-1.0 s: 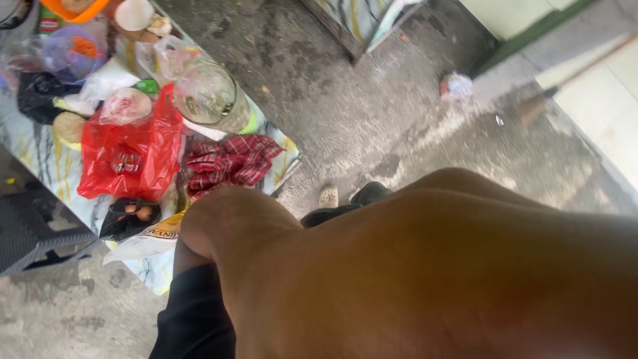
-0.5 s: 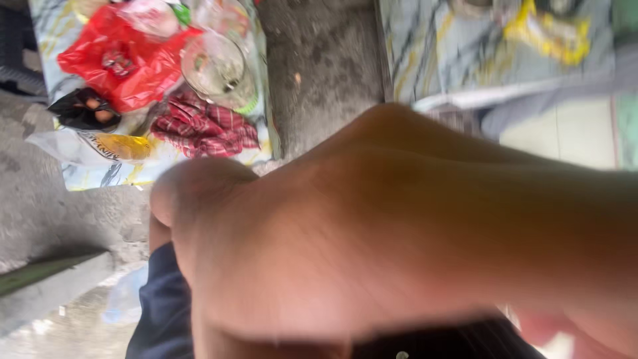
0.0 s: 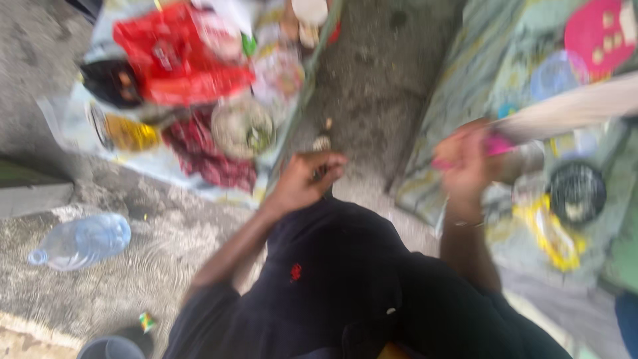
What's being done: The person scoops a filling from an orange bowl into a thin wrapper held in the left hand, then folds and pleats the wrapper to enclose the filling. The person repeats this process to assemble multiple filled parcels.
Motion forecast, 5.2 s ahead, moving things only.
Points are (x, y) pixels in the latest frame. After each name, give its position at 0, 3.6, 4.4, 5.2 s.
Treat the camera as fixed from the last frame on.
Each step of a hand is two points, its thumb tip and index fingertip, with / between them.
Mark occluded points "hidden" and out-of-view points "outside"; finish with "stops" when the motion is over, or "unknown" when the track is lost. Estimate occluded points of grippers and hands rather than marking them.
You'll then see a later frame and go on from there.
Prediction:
pink-handled kitchen knife: (553, 118) outside stops
left hand: (339, 173)/(342, 163) outside outside outside
right hand: (482, 133)/(467, 135) outside outside outside

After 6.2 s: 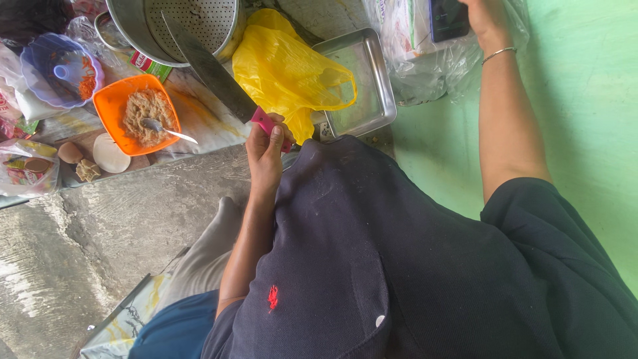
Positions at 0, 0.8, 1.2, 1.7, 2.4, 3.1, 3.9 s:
pink-handled kitchen knife: (225, 86) (250, 80) (275, 82) (291, 112) (209, 100) (218, 95) (221, 99)
left hand: (277, 125)/(281, 120) (295, 121)/(297, 118) (299, 124)/(307, 110) (311, 152)/(316, 146) (96, 167)/(87, 163) (88, 178)/(88, 171) (116, 179)/(131, 168)
right hand: outside (443, 41)/(467, 9) (372, 81)/(376, 64) (297, 150)/(286, 143) (206, 117)/(217, 119) (231, 111)/(229, 104) (103, 157)/(92, 152)

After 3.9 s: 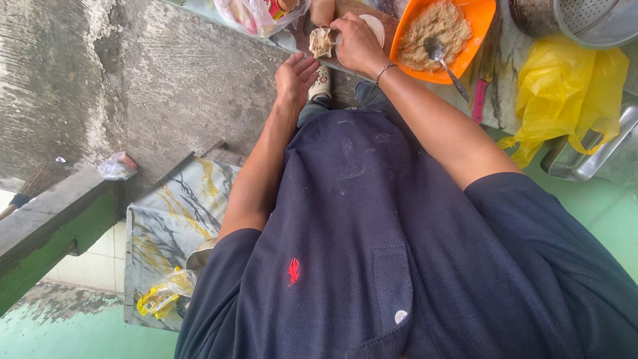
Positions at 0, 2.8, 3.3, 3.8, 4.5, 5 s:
round white dumpling wrapper: (372, 30) (372, 30) (372, 30) (372, 30) (372, 30) (375, 47)
left hand: (292, 56)/(303, 52) outside (487, 5)/outside (411, 24)/(412, 6) (363, 63)/(367, 32) (372, 40)/(365, 41)

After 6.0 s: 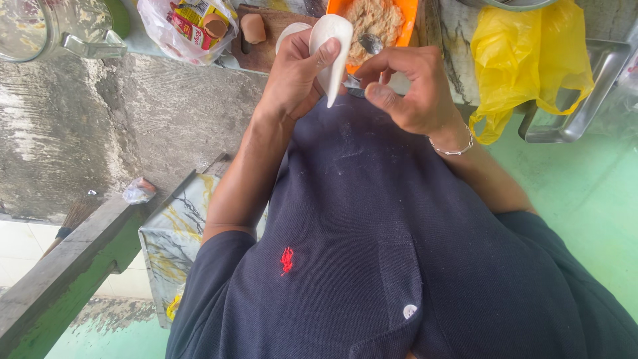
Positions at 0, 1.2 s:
round white dumpling wrapper: (332, 52) (365, 68)
left hand: (333, 41)/(344, 45) (340, 63)/(358, 49)
right hand: (367, 89)/(371, 80) (382, 59)/(383, 59)

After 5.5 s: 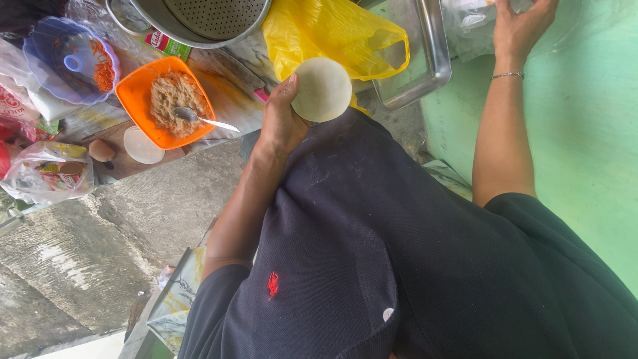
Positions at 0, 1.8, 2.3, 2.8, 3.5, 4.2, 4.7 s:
round white dumpling wrapper: (321, 90) (319, 84) (313, 88) (236, 98) (144, 142) (150, 148) (164, 141)
metal spoon: (204, 120) (204, 120) (204, 120) (204, 120) (209, 113) (204, 102) (208, 105)
left hand: (291, 74)/(317, 69) (302, 84)/(317, 64) (295, 90)/(311, 66) (198, 97)/(215, 77) (118, 144)/(132, 130) (129, 137)/(150, 132) (148, 128)/(167, 125)

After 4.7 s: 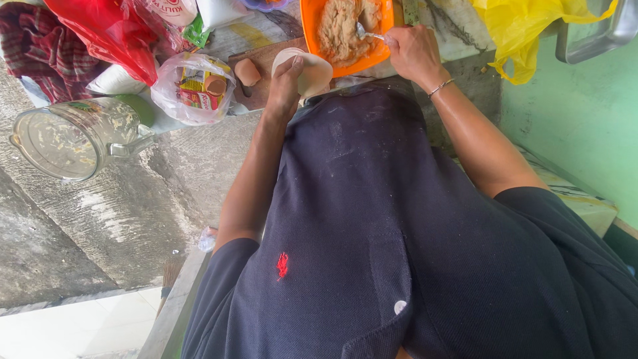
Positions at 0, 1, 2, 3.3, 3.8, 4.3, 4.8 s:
round white dumpling wrapper: (307, 75) (328, 46) (326, 45) (321, 58) (309, 70) (302, 68) (302, 72)
metal spoon: (377, 36) (377, 43) (355, 52) hidden (363, 77) (323, 87) (339, 93)
left hand: (298, 57)/(312, 58) (298, 30)/(325, 24) (288, 28)/(313, 16) (275, 38)/(300, 27) (265, 49)/(291, 44) (259, 56)/(286, 45) (254, 62)/(280, 51)
right hand: (388, 39)/(388, 43) (395, 45)/(394, 49) (398, 66)/(382, 52) (428, 77)/(404, 62) (444, 91)/(406, 77) (384, 106)/(358, 90) (404, 98)/(380, 91)

